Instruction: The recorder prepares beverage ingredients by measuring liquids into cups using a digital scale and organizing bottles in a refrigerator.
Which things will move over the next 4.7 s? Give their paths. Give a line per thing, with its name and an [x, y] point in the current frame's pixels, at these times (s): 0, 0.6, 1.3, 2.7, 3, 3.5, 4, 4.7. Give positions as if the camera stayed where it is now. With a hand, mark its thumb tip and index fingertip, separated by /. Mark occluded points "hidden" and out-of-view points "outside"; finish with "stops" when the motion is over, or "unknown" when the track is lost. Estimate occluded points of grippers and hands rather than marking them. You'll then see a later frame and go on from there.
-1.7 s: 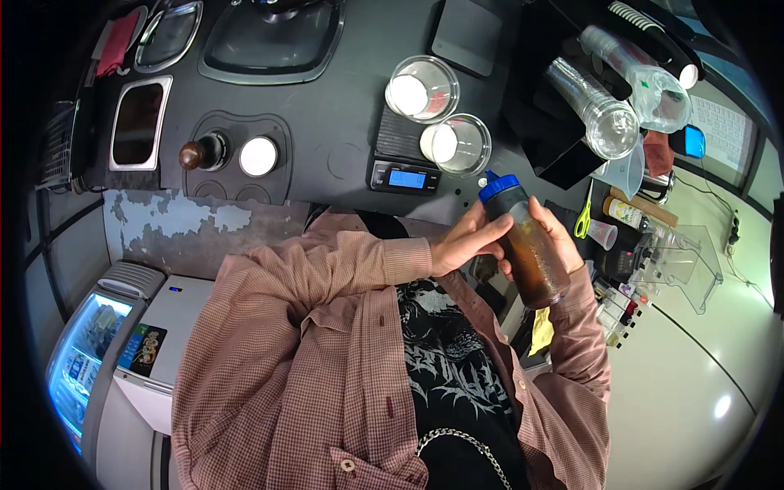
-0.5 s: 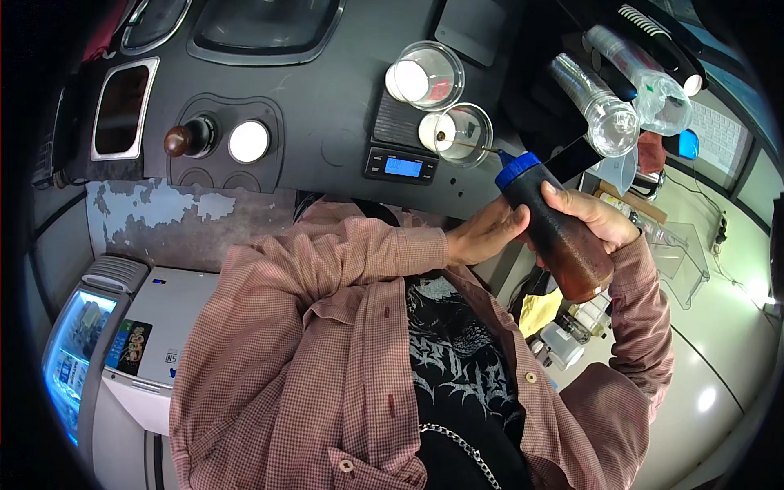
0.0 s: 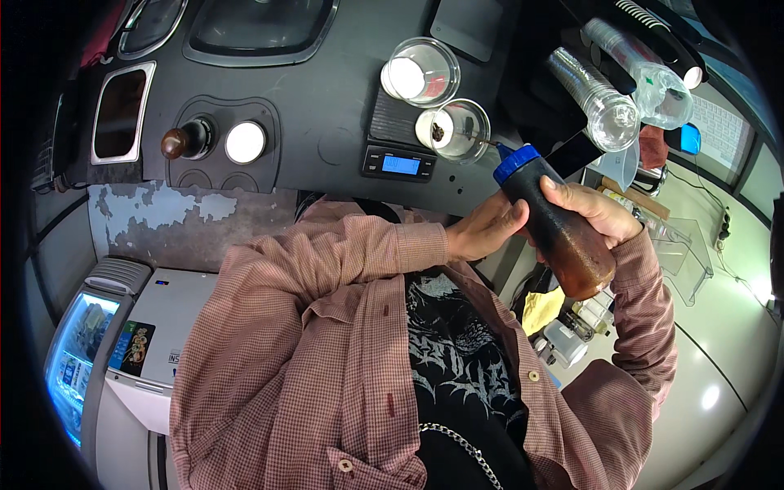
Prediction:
left hand: [524, 208]/[544, 194] [524, 207]/[544, 192] [526, 208]/[545, 192] [528, 209]/[549, 200] [534, 210]/[546, 186] [536, 216]/[547, 189] [529, 218]/[545, 211] [535, 222]/[551, 179]
right hand: [546, 175]/[527, 208] [547, 175]/[527, 206] [550, 175]/[529, 209] [556, 179]/[531, 213] [558, 184]/[531, 210] [559, 189]/[533, 219] [557, 186]/[529, 215] [563, 199]/[534, 221]

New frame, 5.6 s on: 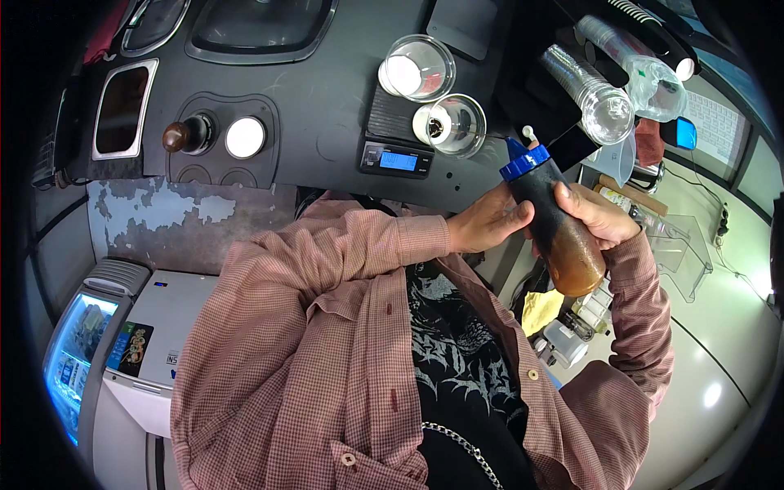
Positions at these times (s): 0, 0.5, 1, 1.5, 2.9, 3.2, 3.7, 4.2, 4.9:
blue-capped squeeze bottle of brown syrup: [555, 222] [555, 222] [555, 223] [542, 217] [567, 187] [561, 166] [561, 138] [570, 126] [568, 128]
left hand: [532, 212]/[546, 176] [533, 213]/[548, 170] [533, 212]/[546, 179] [498, 207]/[502, 172] [548, 185]/[527, 105] [524, 160]/[499, 100] [517, 140]/[498, 96] [521, 130]/[511, 91] [528, 131]/[502, 84]
right hand: [562, 183]/[529, 209] [568, 188]/[531, 207] [563, 190]/[530, 210] [550, 255]/[539, 182] [564, 183]/[549, 147] [537, 158]/[542, 142] [519, 136]/[559, 125] [528, 127]/[564, 100] [535, 139]/[560, 116]

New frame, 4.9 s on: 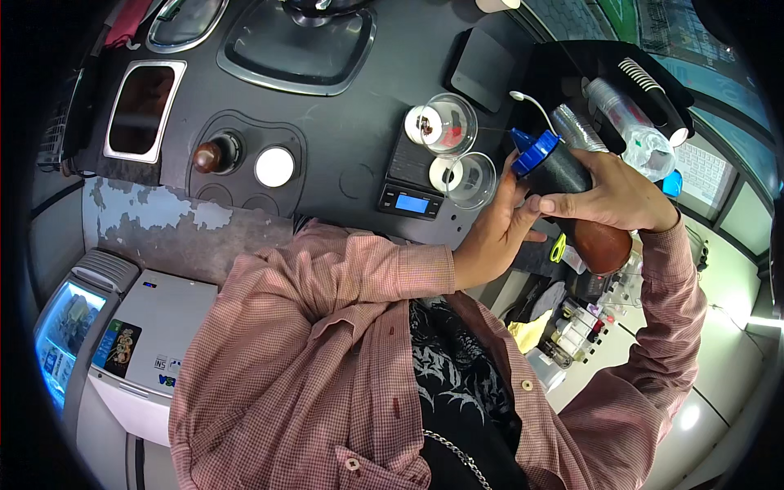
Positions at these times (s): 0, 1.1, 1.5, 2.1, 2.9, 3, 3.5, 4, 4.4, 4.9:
left hand: [537, 200]/[518, 149] [535, 202]/[520, 156] [539, 203]/[522, 154] [535, 203]/[529, 166] [535, 201]/[529, 164] [535, 203]/[529, 164] [541, 205]/[521, 150] [542, 212]/[522, 153] [535, 208]/[530, 170] [539, 205]/[521, 147]
right hand: [544, 213]/[563, 183] [542, 206]/[563, 172] [547, 213]/[569, 180] [546, 215]/[566, 174] [546, 211]/[565, 168] [546, 213]/[567, 163] [549, 225]/[563, 179] [548, 229]/[562, 186] [544, 220]/[564, 180] [546, 225]/[561, 179]

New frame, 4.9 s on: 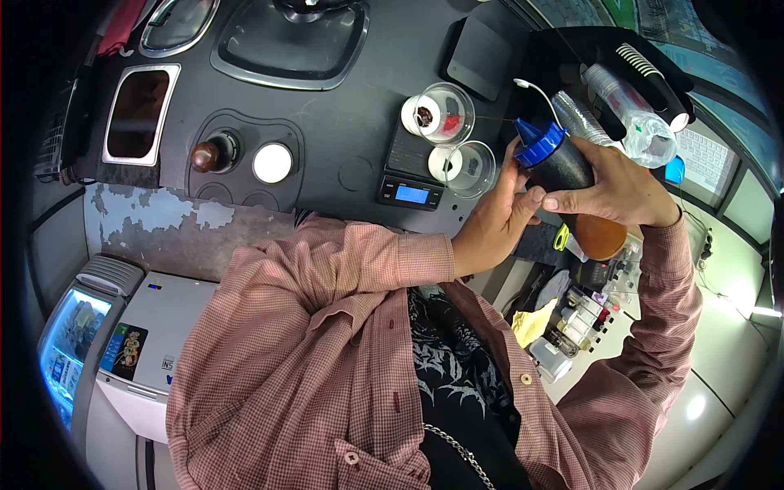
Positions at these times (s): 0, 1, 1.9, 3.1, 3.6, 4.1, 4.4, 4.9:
blue-capped squeeze bottle of brown syrup: [571, 187] [556, 154] [651, 283] [252, 441] [133, 438] hidden hidden hidden
left hand: [539, 192]/[519, 134] [542, 215]/[522, 148] [606, 357]/[655, 290] [210, 489]/[200, 474] unknown
right hand: [546, 212]/[561, 166] [541, 175]/[589, 134] [632, 327]/[668, 285] [252, 489]/[219, 456] [113, 460]/[118, 442] unknown

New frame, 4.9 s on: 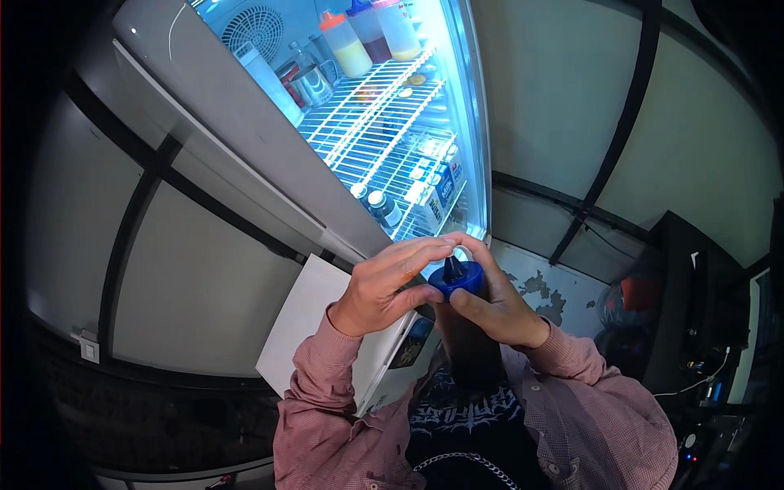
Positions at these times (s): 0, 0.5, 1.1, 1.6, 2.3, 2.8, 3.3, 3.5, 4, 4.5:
blue-capped squeeze bottle of brown syrup: [467, 325] [493, 293] [560, 277] [597, 292] [669, 268] [558, 168] [359, 37] [342, 50] [342, 39] hidden
orange-capped squeeze bottle of pale yellow liquid: [345, 45] [345, 45] [345, 45] [345, 45] [346, 52] [350, 49] [416, 299] [416, 301] [448, 279] [549, 380]
glass refrigerator door: [374, 129] [374, 129] [397, 124] [481, 85] [595, 81] [594, 73] stops
left hand: [440, 297]/[447, 250] [466, 283]/[472, 242] [261, 191]/[228, 188] [422, 315]/[372, 213] [352, 32]/[290, 32] [378, 50]/[302, 43] [434, 323]/[332, 276] [433, 320]/[343, 274] [450, 301]/[410, 219] [538, 391]/[579, 314]
right hand: [454, 298]/[449, 237] [473, 298]/[476, 230] [567, 249]/[562, 204] [635, 266]/[612, 204] [707, 244]/[696, 199] [558, 122]/[585, 82] [320, 30]/[329, 1] [313, 40]/[322, 13] [714, 268]/[755, 249] [504, 417]/[573, 380]

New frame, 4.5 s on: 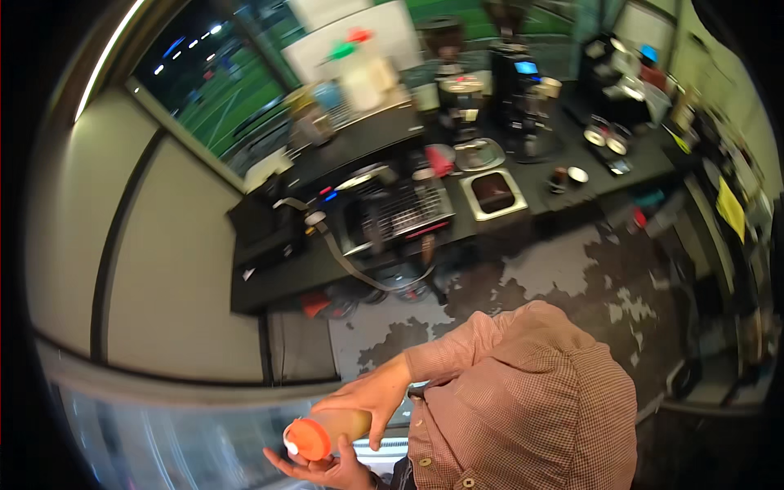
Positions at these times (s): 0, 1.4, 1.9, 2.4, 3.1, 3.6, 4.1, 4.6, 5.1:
orange-capped squeeze bottle of pale yellow liquid: [328, 431] [684, 191] [676, 148] [660, 130] [656, 135] [643, 125] stops
left hand: [336, 438]/[265, 451] [642, 188]/[629, 187] [669, 135]/[665, 123] [643, 108]/[640, 105] [639, 154]/[645, 156] stops
right hand: [374, 446]/[312, 418] [678, 196]/[677, 187] [679, 168]/[662, 152] [664, 135]/[647, 131] [647, 116]/[651, 141] [628, 110]/[637, 132] stops

